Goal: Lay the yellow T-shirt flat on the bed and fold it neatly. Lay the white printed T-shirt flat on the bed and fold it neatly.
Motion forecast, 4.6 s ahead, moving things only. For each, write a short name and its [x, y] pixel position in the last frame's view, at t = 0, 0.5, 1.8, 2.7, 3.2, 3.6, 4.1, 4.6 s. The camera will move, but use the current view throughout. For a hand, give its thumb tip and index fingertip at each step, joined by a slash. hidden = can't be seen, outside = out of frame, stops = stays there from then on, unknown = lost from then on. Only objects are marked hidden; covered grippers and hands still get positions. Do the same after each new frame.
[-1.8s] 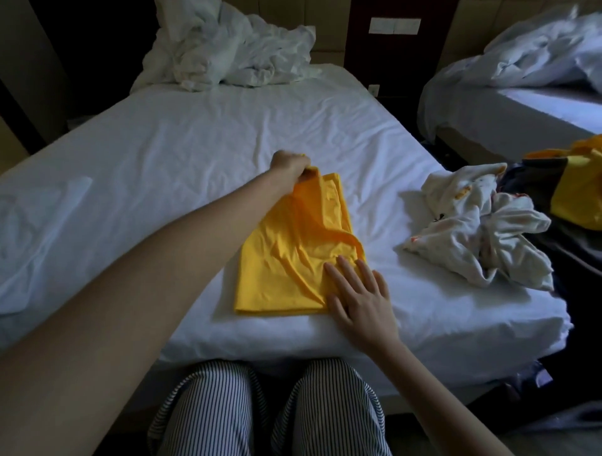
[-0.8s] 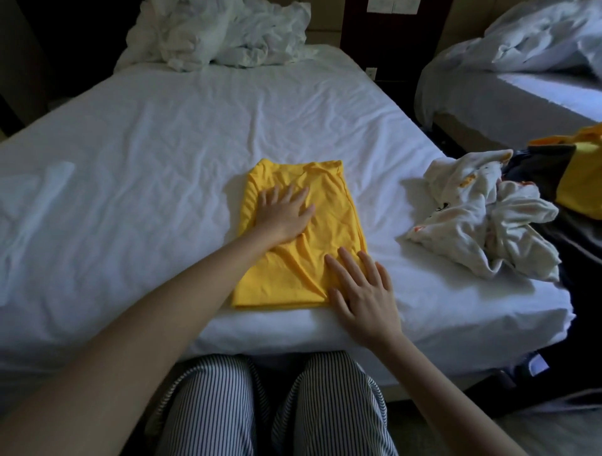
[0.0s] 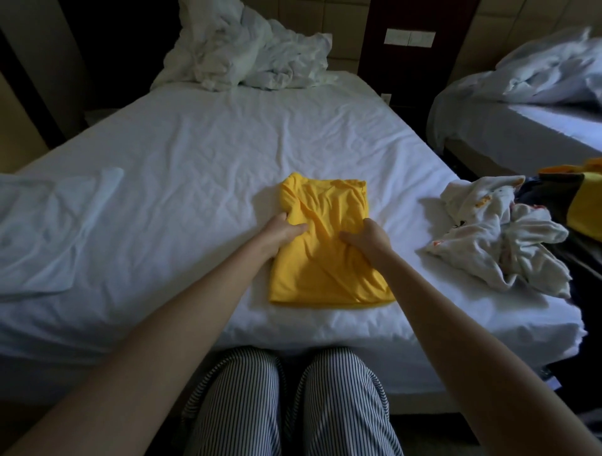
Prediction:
yellow T-shirt: [325, 243] [273, 240] [18, 234] [46, 237] [51, 223] stops
white printed T-shirt with orange trim: [500, 235] [500, 235] [500, 235] [500, 235] [500, 235] [500, 235] [509, 231] [474, 239]
left hand: [308, 223]/[297, 218] [230, 192]/[229, 186] outside [42, 218]/[32, 201] [33, 262]/[34, 246] [206, 234]/[215, 237] [392, 244]/[382, 245] [387, 224]/[387, 239]
right hand: [339, 231]/[357, 229] [285, 210]/[293, 202] [42, 267]/[38, 242] [8, 276]/[41, 242] [66, 280]/[73, 265] [234, 246]/[224, 231] [457, 251]/[462, 232] [416, 265]/[404, 271]

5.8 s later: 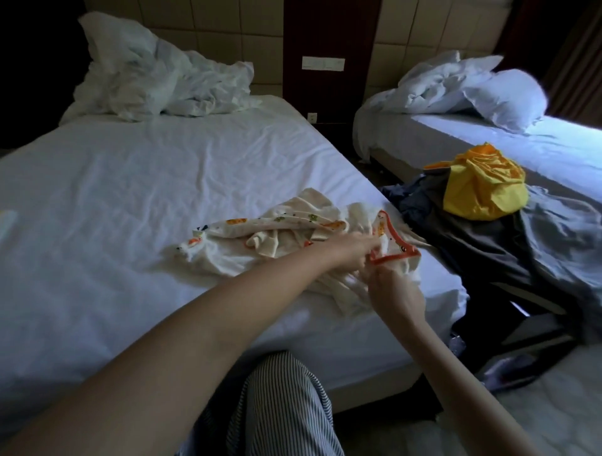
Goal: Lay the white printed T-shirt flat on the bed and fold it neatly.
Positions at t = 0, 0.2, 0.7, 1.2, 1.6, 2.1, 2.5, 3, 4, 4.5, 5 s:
white printed T-shirt with orange trim: [299, 243] [301, 240] [333, 255] [272, 208] [189, 139] [124, 165] [78, 71] [92, 155] [152, 185] [170, 158] [168, 214]
left hand: [368, 259]/[378, 249] [352, 252]/[376, 238] [331, 209]/[316, 184] [234, 146]/[208, 139] outside [8, 54]/outside outside outside [60, 122]/[41, 111] [102, 166]/[98, 166] [107, 278]/[129, 268]
right hand: [373, 267]/[373, 270] [381, 260]/[391, 237] [388, 251]/[398, 252] [345, 146]/[351, 136] [284, 58]/[294, 48] [246, 88]/[262, 73] outside [233, 25]/[222, 22] [231, 109]/[244, 99] [248, 162]/[250, 145] [256, 236]/[263, 241]

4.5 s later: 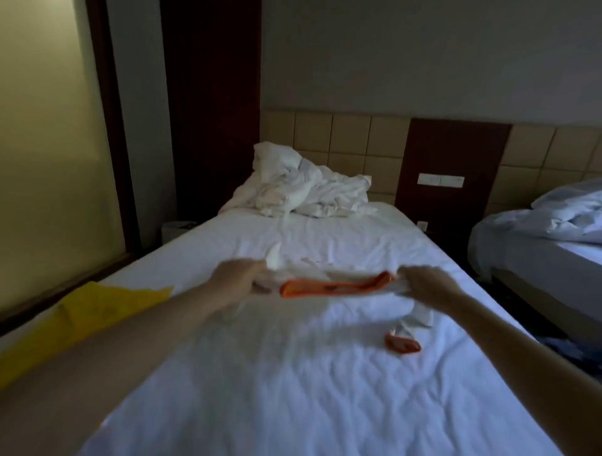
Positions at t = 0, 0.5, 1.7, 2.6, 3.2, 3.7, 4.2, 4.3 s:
white printed T-shirt with orange trim: [329, 278] [320, 337] [322, 380] [310, 380] [332, 370] [342, 371] [347, 373] [351, 375]
left hand: [271, 274]/[265, 271] [245, 386]/[263, 378] [197, 375]/[190, 383] [177, 355]/[191, 343] [288, 396]/[295, 381] [216, 342]/[217, 334] [324, 267]/[327, 265] [340, 288]/[347, 277]
right hand: [396, 289]/[397, 271] [404, 386]/[402, 388] outside/[244, 417] outside outside [252, 445]/[245, 399] [252, 455]/[245, 426] [253, 455]/[246, 421]

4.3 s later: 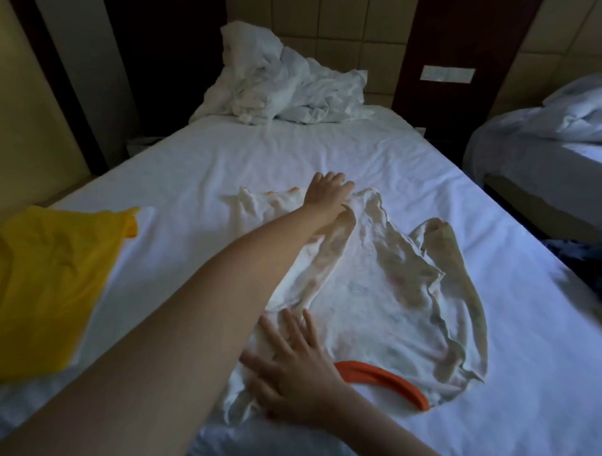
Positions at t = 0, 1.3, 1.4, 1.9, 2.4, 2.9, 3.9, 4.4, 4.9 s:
white printed T-shirt with orange trim: [353, 291] [338, 286] [338, 286] [332, 277] [340, 275] [338, 296] [325, 286] stops
left hand: [339, 199]/[347, 187] [322, 313]/[317, 282] [326, 307]/[321, 280] [494, 268]/[478, 268] [490, 230]/[480, 204] [320, 198]/[306, 166] [281, 253]/[237, 211] [253, 214]/[233, 207] [253, 226]/[257, 217]
right hand: [251, 378]/[240, 346] [379, 329]/[367, 312] [419, 327]/[412, 302] [467, 354]/[441, 316] [464, 339]/[440, 313] [453, 347]/[438, 343] [379, 276]/[372, 274] [405, 282]/[407, 267] [415, 357]/[377, 312]

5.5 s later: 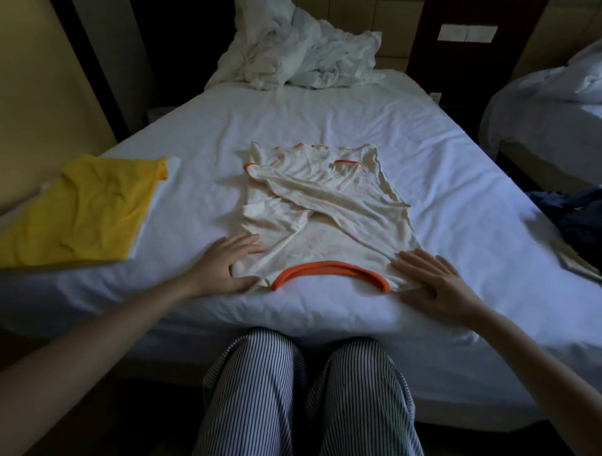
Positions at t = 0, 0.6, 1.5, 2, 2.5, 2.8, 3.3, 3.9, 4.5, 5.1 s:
white printed T-shirt with orange trim: [325, 216] [317, 217] [302, 236] [300, 248] [301, 243] [298, 240] [298, 241] [300, 250] [300, 246] [353, 242]
left hand: [262, 278]/[267, 249] [219, 229]/[229, 226] [215, 173]/[210, 184] [277, 200]/[276, 192] [278, 210]/[278, 201] [205, 245]/[191, 240] [189, 253]/[193, 265] [209, 281]/[187, 283] [213, 252]/[225, 237] [415, 261]/[404, 263]
right hand: [401, 288]/[395, 253] [418, 258]/[424, 276] [379, 165]/[387, 179] [311, 199]/[313, 192] [322, 212]/[321, 203] [389, 246]/[400, 241] [404, 248]/[401, 255] [400, 278]/[414, 265] [315, 291]/[324, 255] [399, 277]/[396, 257]

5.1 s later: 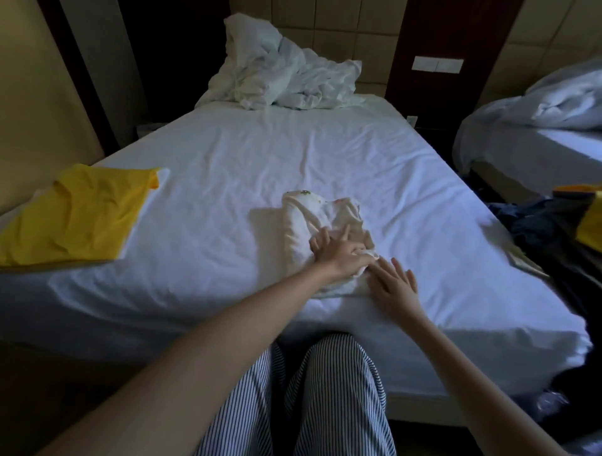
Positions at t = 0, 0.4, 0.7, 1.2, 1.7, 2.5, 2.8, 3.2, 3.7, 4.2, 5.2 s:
white printed T-shirt with orange trim: [329, 244] [332, 246] [327, 244] [328, 247] [331, 243] [325, 245] [325, 245] [324, 245] [297, 238] [143, 197] [69, 207]
left hand: [382, 259]/[374, 262] [333, 218]/[334, 218] [332, 267]/[335, 232] [333, 201]/[334, 195] [358, 188]/[350, 190] [335, 242]/[340, 228] [329, 240]/[334, 225] [318, 235]/[292, 226] [278, 235]/[273, 199] [122, 189]/[114, 152] [85, 212]/[75, 193]
right hand: [370, 275]/[368, 258] [380, 225]/[368, 215] [334, 259]/[343, 235] [332, 264]/[346, 234] [330, 266]/[345, 239] [317, 271]/[357, 237] [326, 264]/[351, 241] [330, 238]/[356, 235] [310, 224]/[319, 214] [164, 180]/[174, 170] [83, 232]/[99, 209]

